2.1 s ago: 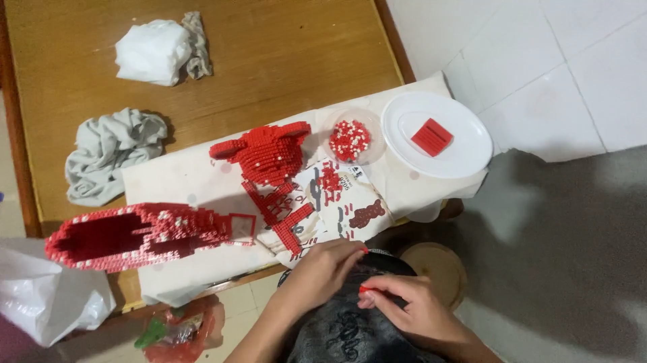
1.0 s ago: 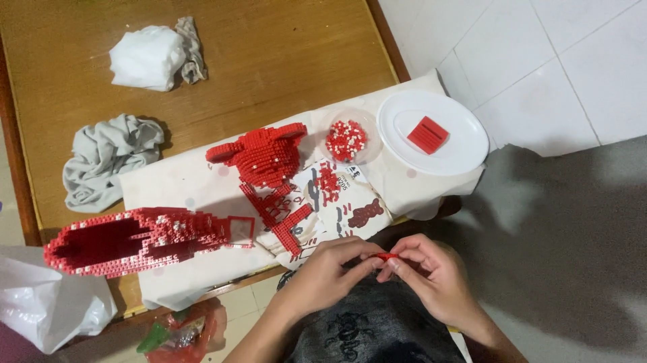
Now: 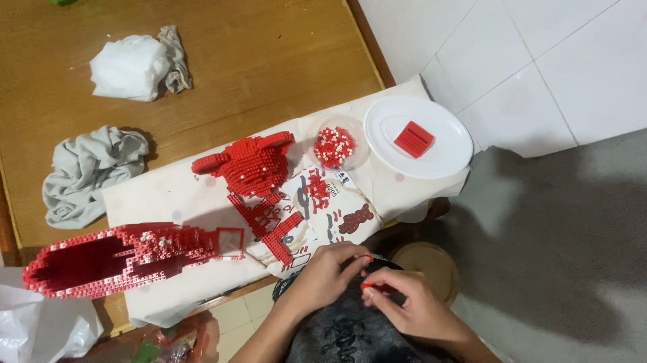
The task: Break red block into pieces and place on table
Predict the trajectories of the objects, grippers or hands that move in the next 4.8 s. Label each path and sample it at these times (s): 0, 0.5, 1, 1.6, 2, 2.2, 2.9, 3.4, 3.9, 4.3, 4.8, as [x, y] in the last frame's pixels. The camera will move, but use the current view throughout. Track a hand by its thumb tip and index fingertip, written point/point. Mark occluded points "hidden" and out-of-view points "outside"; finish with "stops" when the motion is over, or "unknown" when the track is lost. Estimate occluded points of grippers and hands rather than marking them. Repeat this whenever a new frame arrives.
small red brick strip: [367, 286] [382, 269] [387, 219] hidden hidden hidden hidden hidden hidden hidden hidden
red square brick frame: [229, 243] [229, 243] [229, 243] [229, 243] [229, 243] [229, 243] [249, 242] [359, 250] [424, 213] [470, 190] [479, 202]
left hand: [368, 261]/[371, 259] [333, 208]/[328, 206] [324, 287]/[325, 293] [305, 326]/[301, 361] [296, 322]/[304, 333] [293, 327]/[297, 345] [266, 249]/[258, 248] [356, 272]/[354, 282] [376, 236]/[377, 231] [394, 226]/[399, 222] [397, 217]/[401, 209]
right hand: [366, 292]/[365, 291] [381, 274]/[378, 276] [377, 221]/[376, 222] [418, 257]/[422, 258] [425, 271]/[432, 270] [427, 262]/[432, 258] [443, 313]/[418, 304] [423, 278]/[397, 221] [404, 221]/[406, 237] [419, 219]/[408, 219] [418, 219]/[402, 208]

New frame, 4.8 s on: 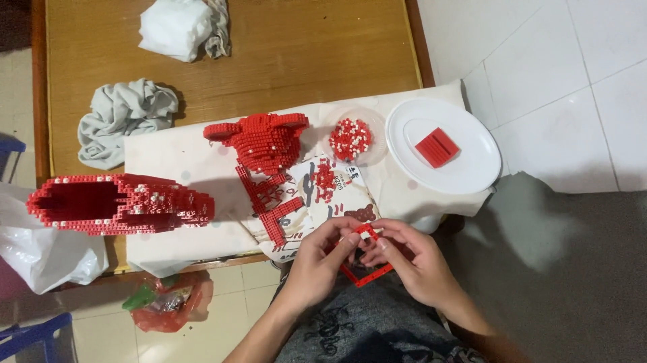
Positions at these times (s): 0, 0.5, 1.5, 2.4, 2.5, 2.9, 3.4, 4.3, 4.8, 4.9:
red square brick frame: [364, 256] [367, 257] [364, 253] [362, 257] [363, 256] [367, 264] [432, 253] [382, 271] [416, 255] [414, 262]
left hand: [356, 236]/[364, 228] [364, 240]/[371, 235] [355, 246]/[367, 236] [358, 255]/[364, 250] [357, 257]/[365, 246] [350, 247]/[354, 240] [318, 201]/[318, 200] [375, 258]/[383, 250] [323, 196]/[320, 190] [330, 194]/[319, 181]
right hand: [378, 243]/[368, 227] [382, 244]/[373, 236] [378, 249]/[368, 250] [369, 257]/[366, 260] [368, 257]/[370, 257] [375, 267]/[374, 266] [432, 264]/[422, 246] [387, 271]/[379, 266] [428, 259]/[414, 246] [430, 259]/[417, 247]

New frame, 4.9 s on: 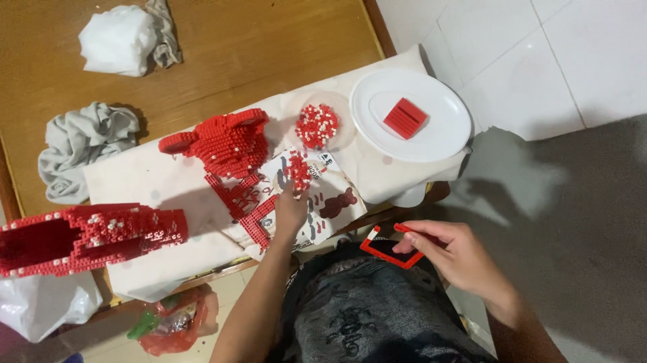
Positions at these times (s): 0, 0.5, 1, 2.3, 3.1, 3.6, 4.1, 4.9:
red square brick frame: [394, 245] [379, 250] [384, 256] [380, 246] [367, 260] [391, 243] [372, 249] [388, 249]
left hand: [306, 190]/[294, 178] [364, 248]/[372, 233] [372, 247]/[381, 238] [363, 230]/[375, 218] [347, 226]/[352, 222] [302, 189]/[287, 178] [360, 244]/[373, 234] [305, 198]/[308, 195]
right hand: [411, 239]/[397, 228] [378, 245]/[375, 246] [386, 252]/[381, 250] [386, 237]/[378, 230] [369, 267]/[370, 252] [404, 234]/[394, 225] [375, 245]/[369, 232] [396, 244]/[385, 229]

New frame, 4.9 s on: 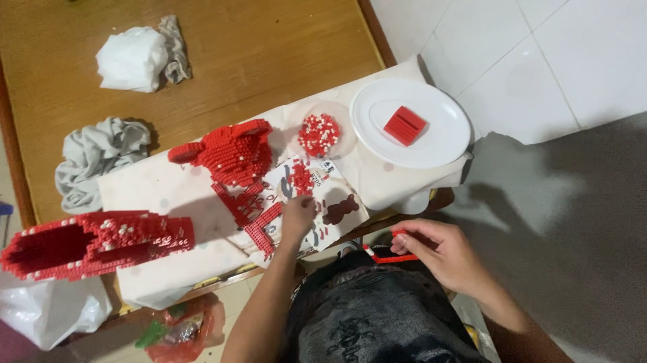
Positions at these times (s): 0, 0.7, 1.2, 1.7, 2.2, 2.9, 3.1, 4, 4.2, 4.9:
red square brick frame: [396, 249] [371, 254] [370, 256] [374, 254] [370, 259] [370, 255] [368, 257] [383, 267] [363, 266] [356, 247]
left hand: [313, 202]/[315, 200] [361, 248]/[368, 234] [362, 243]/[368, 238] [368, 238]/[371, 237] [360, 241]/[370, 236] [362, 237]/[369, 235] [358, 234]/[365, 231] [313, 200]/[321, 193] [345, 244]/[360, 230] [337, 246]/[350, 244]
right hand: [403, 244]/[392, 230] [380, 251]/[373, 240] [374, 244]/[370, 241] [381, 244]/[376, 239] [375, 236]/[370, 238] [374, 234]/[375, 245] [368, 236]/[367, 245] [386, 240]/[372, 240] [369, 246]/[362, 256] [353, 248]/[353, 246]

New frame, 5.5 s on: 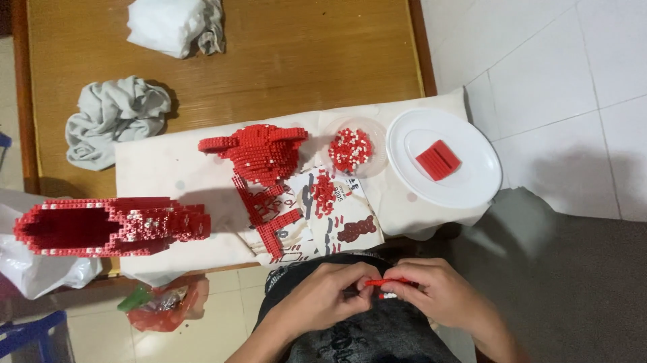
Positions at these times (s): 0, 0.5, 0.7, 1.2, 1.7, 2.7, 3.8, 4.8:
red square brick frame: [389, 286] [389, 264] [385, 260] [387, 285] [382, 283] [389, 296] [388, 293] [382, 286]
left hand: [371, 295]/[378, 287] [342, 252]/[349, 250] [329, 212]/[329, 213] [362, 243]/[376, 234] [358, 279]/[372, 267] [372, 299]/[382, 287] [366, 295]/[375, 284] [356, 282]/[367, 270]
right hand: [384, 289]/[385, 287] [390, 267]/[385, 257] [396, 255]/[383, 242] [394, 275]/[387, 268] [382, 276]/[377, 269] [388, 295]/[385, 285] [385, 294]/[383, 285] [375, 287]/[367, 277]

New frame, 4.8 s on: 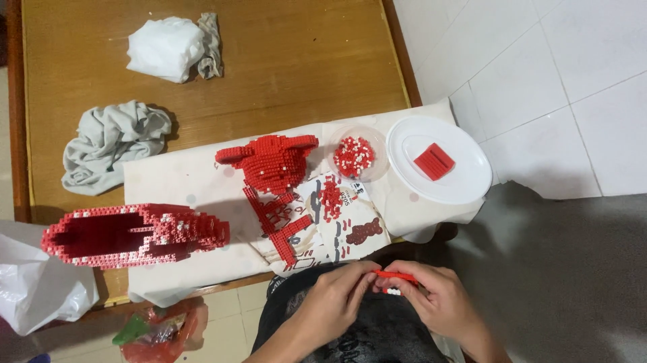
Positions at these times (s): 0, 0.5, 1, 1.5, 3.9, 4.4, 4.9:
red square brick frame: [396, 281] [417, 281] [428, 283] [459, 291] hidden hidden hidden
left hand: [371, 281]/[380, 269] [352, 237]/[358, 232] [320, 201]/[319, 193] [319, 192]/[316, 194] unknown
right hand: [391, 283]/[381, 274] [414, 272]/[406, 262] [427, 285]/[418, 275] [453, 286]/[444, 283] unknown

